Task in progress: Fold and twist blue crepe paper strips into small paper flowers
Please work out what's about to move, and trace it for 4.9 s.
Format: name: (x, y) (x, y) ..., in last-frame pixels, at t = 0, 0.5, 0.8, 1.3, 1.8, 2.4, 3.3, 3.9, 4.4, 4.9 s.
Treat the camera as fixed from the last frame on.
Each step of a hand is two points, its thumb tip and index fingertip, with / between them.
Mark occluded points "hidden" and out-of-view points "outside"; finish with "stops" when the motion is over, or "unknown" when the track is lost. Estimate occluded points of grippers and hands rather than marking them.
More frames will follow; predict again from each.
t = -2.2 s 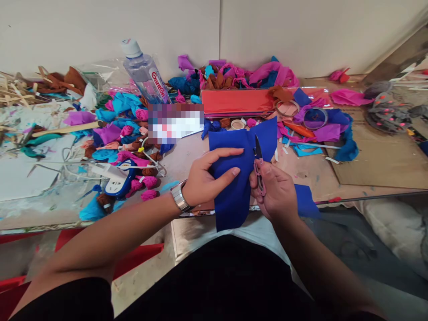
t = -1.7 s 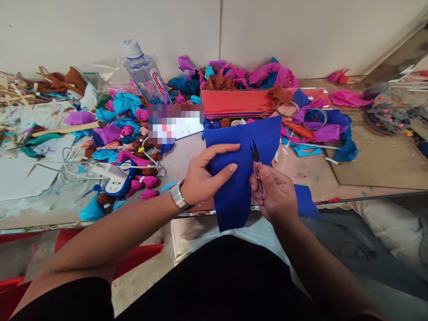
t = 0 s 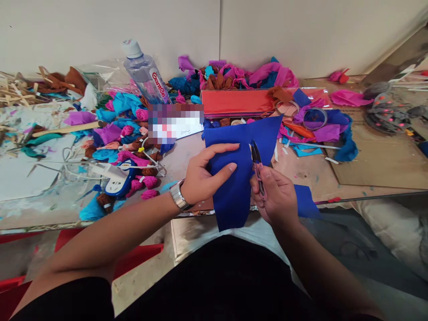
pink thread snips: (257, 170) (257, 171) (259, 171) (258, 172) (258, 171) (257, 171) (259, 176) (288, 168) (284, 147) (291, 160)
blue crepe paper strip: (303, 200) (303, 200) (303, 200) (303, 200) (303, 200) (303, 200) (303, 200) (303, 200) (276, 190) (309, 188)
left hand: (237, 166)/(236, 148) (235, 163)/(234, 146) (235, 164)/(234, 146) (235, 163)/(235, 146) (235, 164)/(235, 147) (234, 164)/(234, 147) (235, 165)/(234, 146) (233, 165)/(234, 145) (231, 162)/(235, 144) (230, 161)/(232, 137)
right hand: (262, 167)/(251, 173) (262, 168)/(250, 174) (264, 169)/(251, 170) (263, 169)/(251, 171) (263, 168)/(252, 172) (262, 169)/(251, 172) (264, 170)/(250, 173) (296, 164)/(271, 160) (290, 135)/(274, 145) (296, 153)/(278, 152)

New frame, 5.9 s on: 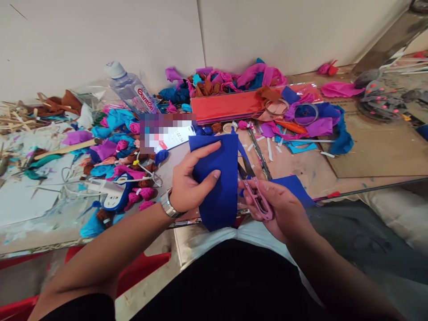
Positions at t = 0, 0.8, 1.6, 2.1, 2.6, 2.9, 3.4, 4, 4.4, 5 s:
pink thread snips: (254, 190) (248, 181) (255, 186) (257, 188) (258, 187) (257, 185) (258, 188) (255, 180) (251, 178) (249, 173)
left hand: (219, 172)/(218, 145) (222, 175)/(224, 152) (221, 172)/(219, 147) (221, 171)/(219, 146) (221, 173)/(222, 148) (221, 172)/(225, 149) (219, 171)/(220, 146) (225, 177)/(228, 151) stops
right hand: (257, 181)/(242, 185) (251, 180)/(239, 183) (256, 180)/(241, 180) (261, 185)/(246, 185) (262, 182)/(249, 185) (261, 183)/(249, 184) (260, 186)/(249, 185) (257, 176)/(244, 176) (253, 179)/(242, 178) (253, 171)/(243, 181)

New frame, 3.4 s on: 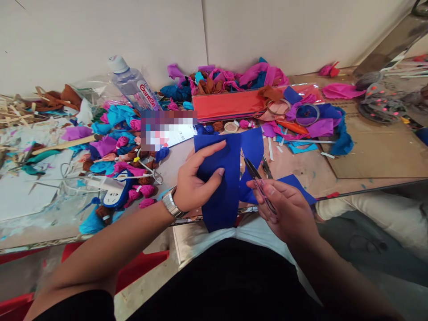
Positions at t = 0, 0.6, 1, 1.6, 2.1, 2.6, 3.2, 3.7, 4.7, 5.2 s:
pink thread snips: (260, 186) (257, 178) (253, 177) (251, 172) (247, 167) (244, 167) (243, 167) (244, 164) (249, 158) (252, 145)
blue crepe paper strip: (219, 182) (223, 182) (224, 180) (225, 181) (225, 183) (226, 184) (226, 184) (227, 185) (225, 182) (226, 156)
left hand: (222, 169)/(223, 145) (228, 175)/(231, 150) (228, 175)/(227, 146) (230, 174)/(229, 147) (233, 177)/(229, 146) (233, 177)/(232, 150) (231, 178)/(232, 150) (233, 179)/(235, 151) (231, 174)/(229, 147) (207, 155)/(192, 121)
right hand: (262, 184)/(251, 184) (259, 174)/(246, 174) (255, 177)/(244, 176) (255, 170)/(245, 180) (251, 168)/(242, 172) (246, 168)/(240, 175) (244, 168)/(238, 171) (247, 162)/(242, 171) (252, 152)/(247, 164) (235, 153)/(238, 155)

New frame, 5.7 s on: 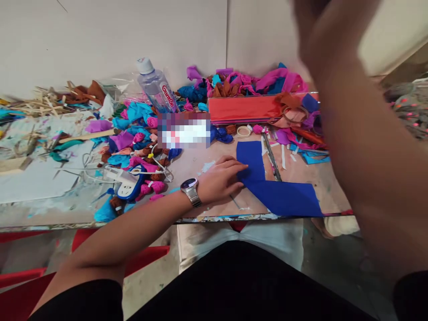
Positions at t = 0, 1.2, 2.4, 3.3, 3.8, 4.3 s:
blue crepe paper strip: (271, 192) (236, 180) (194, 179) (201, 177) (210, 171) (211, 151)
left hand: (244, 184)/(251, 169) (240, 168)/(246, 155) (141, 173)/(138, 173) (227, 177)/(245, 168) (223, 168)/(234, 144) (179, 156)/(175, 133)
right hand: (269, 33)/(256, 60) (249, 183)/(244, 178) (251, 166)/(251, 164) (249, 159)/(253, 161) (250, 147)/(254, 150) (251, 144)/(258, 145)

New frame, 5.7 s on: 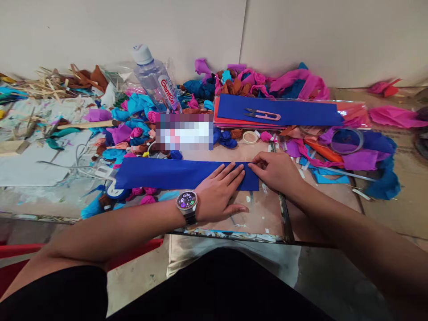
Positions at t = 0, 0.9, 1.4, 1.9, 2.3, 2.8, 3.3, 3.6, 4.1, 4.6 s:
blue crepe paper strip: (187, 174) (187, 174) (187, 174) (187, 174) (187, 174) (181, 176) stops
left hand: (249, 212)/(245, 173) (249, 208)/(244, 172) (249, 208)/(244, 173) (248, 206)/(246, 173) (248, 206)/(243, 176) (247, 206)/(245, 177) (245, 211)/(246, 179) (245, 219)/(251, 183) (244, 219)/(251, 183) unknown
right hand: (251, 166)/(253, 167) (252, 170)/(242, 169) (253, 168)/(243, 164) (246, 169)/(246, 170) (246, 170)/(242, 171) (246, 171)/(242, 172) stops

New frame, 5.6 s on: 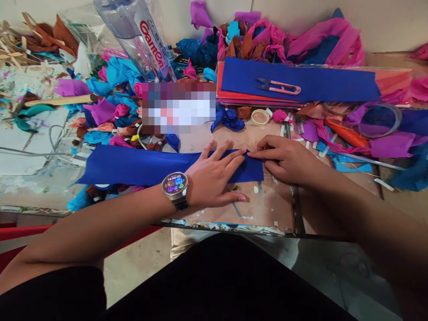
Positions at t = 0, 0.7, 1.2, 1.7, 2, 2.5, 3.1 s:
left hand: (250, 202)/(247, 159) (248, 197)/(247, 150) (248, 199)/(249, 154) (251, 202)/(252, 160) stops

